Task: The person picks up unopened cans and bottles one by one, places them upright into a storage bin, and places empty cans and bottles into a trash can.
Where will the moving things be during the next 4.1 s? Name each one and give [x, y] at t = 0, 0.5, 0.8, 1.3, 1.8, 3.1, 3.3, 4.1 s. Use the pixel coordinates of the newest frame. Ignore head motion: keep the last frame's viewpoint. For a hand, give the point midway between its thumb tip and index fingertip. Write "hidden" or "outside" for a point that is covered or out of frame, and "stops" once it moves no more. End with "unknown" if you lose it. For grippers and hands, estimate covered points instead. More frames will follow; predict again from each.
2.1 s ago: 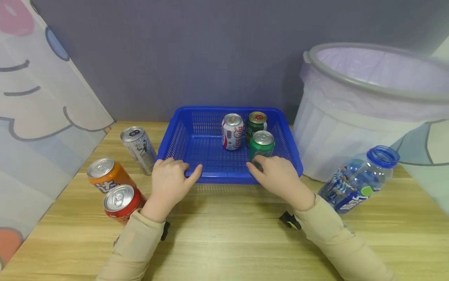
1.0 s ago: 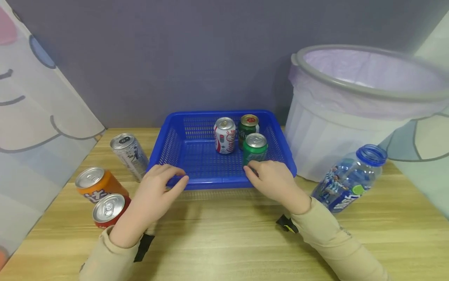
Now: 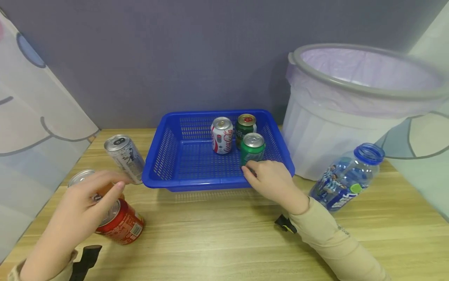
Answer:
left hand: [121, 186] [110, 192] [106, 208] [103, 217] [111, 220] [115, 218] stops

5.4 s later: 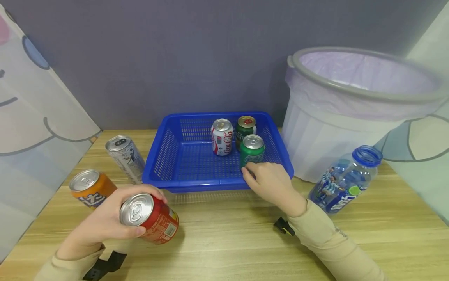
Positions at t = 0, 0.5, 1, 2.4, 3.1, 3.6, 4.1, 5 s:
red cola can: [150, 219] [168, 216] [185, 212] [220, 193] [204, 173] [200, 162] [198, 156] [208, 157]
left hand: [148, 219] [168, 216] [187, 211] [226, 188] [199, 157] [186, 144] [186, 141] [208, 142]

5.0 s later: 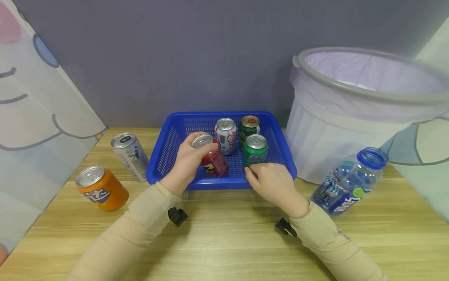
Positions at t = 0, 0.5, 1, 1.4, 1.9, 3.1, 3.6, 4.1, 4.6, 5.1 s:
red cola can: [210, 156] [215, 157] [217, 157] [221, 158] [222, 159] stops
left hand: [211, 141] [218, 143] [221, 143] [228, 145] [229, 147] [231, 144] [231, 145] [231, 145] [227, 144] [214, 139]

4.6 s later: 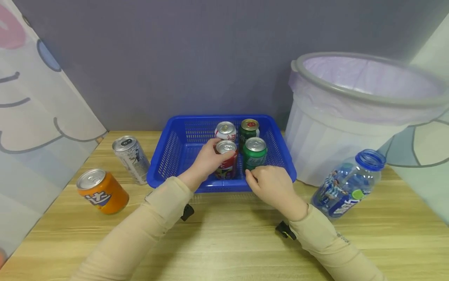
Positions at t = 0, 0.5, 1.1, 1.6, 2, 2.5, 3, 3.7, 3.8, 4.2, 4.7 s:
left hand: [227, 146] [214, 141] [203, 167] [197, 179] [196, 184] [187, 184] [174, 181] [147, 176] [137, 173] [105, 168] [88, 168]

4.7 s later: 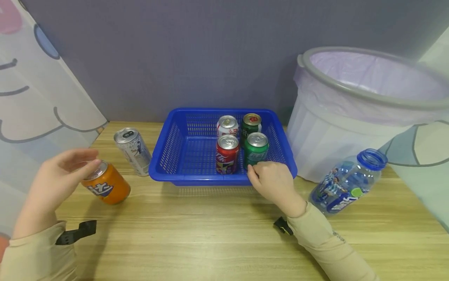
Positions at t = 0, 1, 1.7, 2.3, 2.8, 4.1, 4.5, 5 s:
orange Fanta can: [106, 183] [106, 182] [105, 182] [106, 182] [106, 181] [99, 177] [95, 174] [93, 171]
left hand: [90, 160] [93, 165] [98, 170] [101, 171] [101, 169] [93, 164] [89, 160] [84, 156]

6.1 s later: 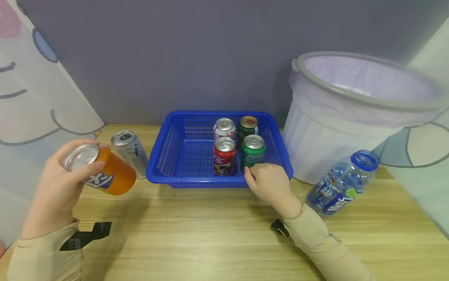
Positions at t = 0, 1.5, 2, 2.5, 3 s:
orange Fanta can: [100, 169] [142, 142] [162, 128] [174, 120] hidden
left hand: [93, 155] [143, 122] [166, 107] [178, 98] unknown

